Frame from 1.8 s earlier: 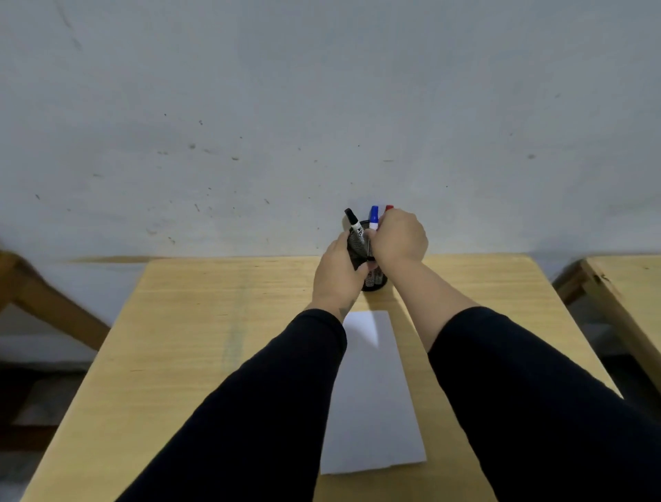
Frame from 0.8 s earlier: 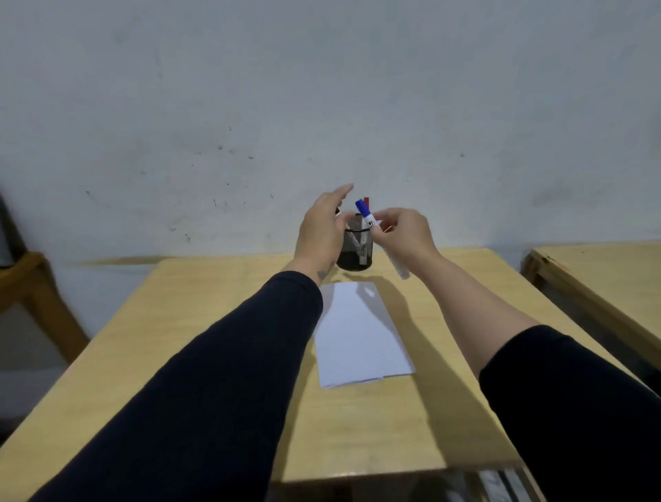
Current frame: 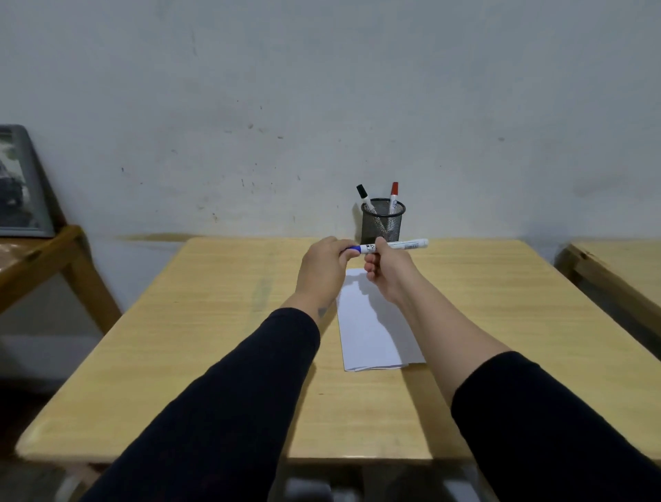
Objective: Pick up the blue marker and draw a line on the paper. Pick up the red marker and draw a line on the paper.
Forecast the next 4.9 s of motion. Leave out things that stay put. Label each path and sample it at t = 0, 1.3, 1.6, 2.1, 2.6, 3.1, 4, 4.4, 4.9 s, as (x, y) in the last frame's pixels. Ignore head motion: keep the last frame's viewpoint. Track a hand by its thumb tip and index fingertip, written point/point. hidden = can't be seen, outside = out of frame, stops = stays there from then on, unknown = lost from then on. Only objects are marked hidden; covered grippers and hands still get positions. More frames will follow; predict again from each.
blue marker: (388, 246) (360, 241) (360, 243) (376, 226) (400, 214) (403, 216) (386, 173) (376, 200) (384, 211)
blue marker cap: (353, 249) (323, 269) (323, 270) (323, 269) (360, 226) (364, 226) (391, 143) (374, 190) (383, 189)
left hand: (352, 247)/(357, 250) (345, 278)/(321, 256) (347, 279)/(320, 257) (321, 263)/(322, 263) (354, 227)/(362, 224) (360, 228)/(368, 226) (394, 223)/(368, 211) (390, 225)/(375, 206) (397, 226)/(374, 210)
right hand: (379, 242)/(370, 250) (345, 246)/(346, 264) (344, 249)/(347, 267) (356, 229)/(350, 232) (380, 213)/(380, 215) (382, 214)/(378, 219) (384, 161)/(389, 155) (373, 205)/(380, 206) (393, 198)/(394, 202)

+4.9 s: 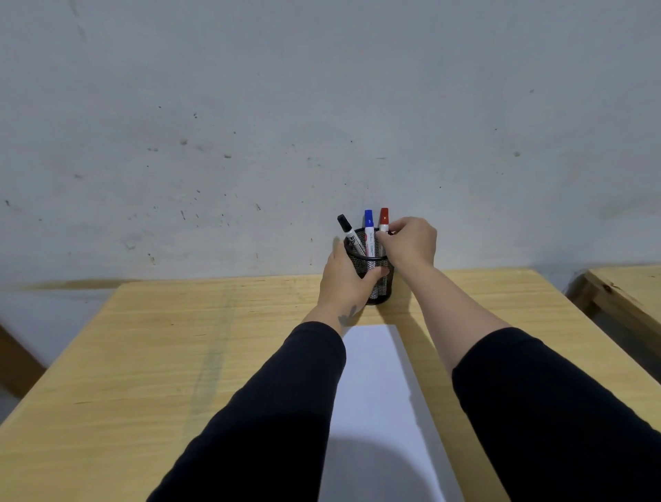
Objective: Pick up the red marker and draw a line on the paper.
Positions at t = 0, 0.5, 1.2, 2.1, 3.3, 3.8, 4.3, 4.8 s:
red marker: (383, 232) (411, 194) (368, 283) (387, 276) (348, 305) (368, 288) (389, 273) (409, 267)
red marker cap: (384, 216) (414, 149) (348, 271) (307, 317) (297, 339) (297, 341) (312, 287) (332, 271)
left hand: (388, 267)/(359, 244) (386, 270)/(356, 246) (345, 266)/(351, 263) (305, 315)/(310, 312) (317, 344)/(293, 316) (308, 347)/(292, 317) (305, 293)/(310, 287) (318, 274)/(327, 265)
right hand: (382, 230)/(383, 234) (410, 169)/(409, 166) (367, 270)/(371, 261) (362, 272)/(357, 280) (325, 314)/(325, 328) (339, 287)/(336, 296) (354, 274)/(359, 266) (371, 264)/(371, 261)

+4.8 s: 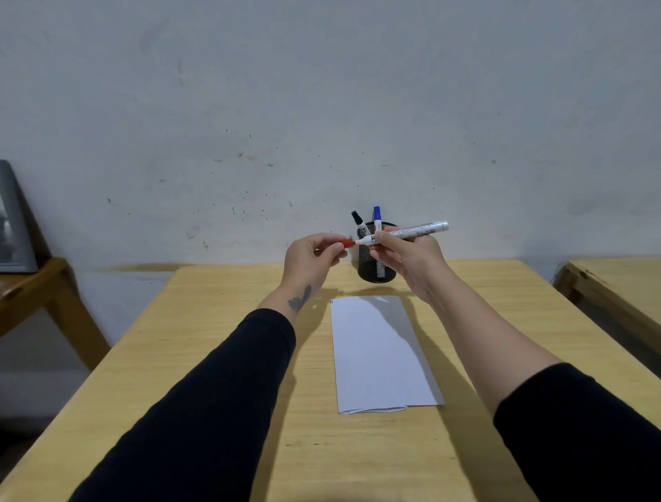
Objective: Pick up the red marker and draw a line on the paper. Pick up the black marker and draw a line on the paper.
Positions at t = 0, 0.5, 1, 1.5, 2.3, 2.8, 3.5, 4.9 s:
red marker: (402, 233) (397, 242) (380, 236) (386, 196) (384, 216) (383, 227) stops
black marker: (364, 231) (364, 231) (364, 231) (364, 231) (364, 227) (371, 195) (371, 255) (375, 259)
red marker cap: (348, 242) (355, 253) (363, 237) (390, 171) (384, 195) (381, 208) stops
black marker cap: (356, 217) (356, 217) (356, 217) (356, 217) (357, 217) (370, 171) (360, 245) (323, 299)
left hand: (337, 245)/(344, 240) (354, 255)/(357, 251) (360, 235)/(363, 232) (386, 244)/(349, 231) (387, 250)/(370, 235) (390, 251)/(369, 236) (358, 249)/(365, 240) (322, 301)/(326, 294)
right hand: (376, 235)/(376, 236) (367, 245)/(372, 241) (381, 236)/(375, 228) (386, 188)/(389, 179) (368, 225)/(366, 216) (375, 183)/(372, 176) (371, 253)/(363, 244) (355, 264)/(358, 268)

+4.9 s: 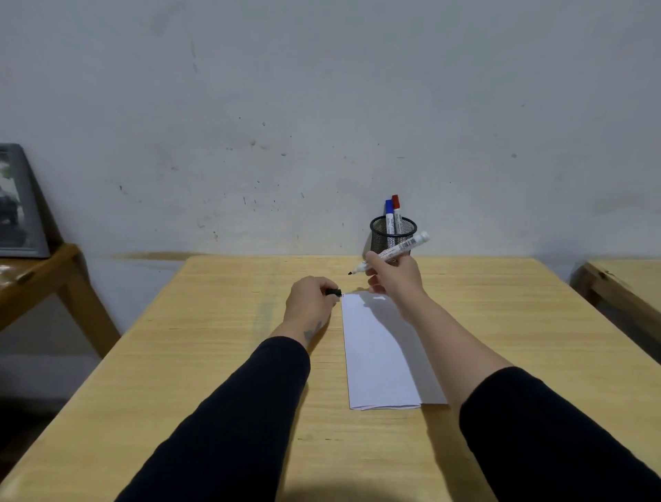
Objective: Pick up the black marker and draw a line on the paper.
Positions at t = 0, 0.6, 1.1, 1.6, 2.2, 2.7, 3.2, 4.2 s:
black marker: (390, 254) (374, 261) (371, 264) (387, 254) (421, 217) (432, 226) (419, 227) (407, 205)
black marker cap: (334, 293) (334, 296) (335, 295) (335, 295) (359, 237) (377, 240) (369, 234) (404, 185)
left hand: (333, 294)/(337, 288) (346, 300)/(330, 282) (345, 301)/(327, 278) (342, 297)/(329, 280) (355, 242)/(364, 235) (372, 241)/(379, 236) (365, 234)/(374, 232) (412, 241)/(388, 223)
right hand: (368, 257)/(371, 262) (358, 266)/(357, 283) (356, 271)/(357, 290) (370, 255)/(365, 269) (393, 224)/(389, 226) (401, 230)/(394, 232) (393, 229)/(393, 251) (407, 199)/(406, 197)

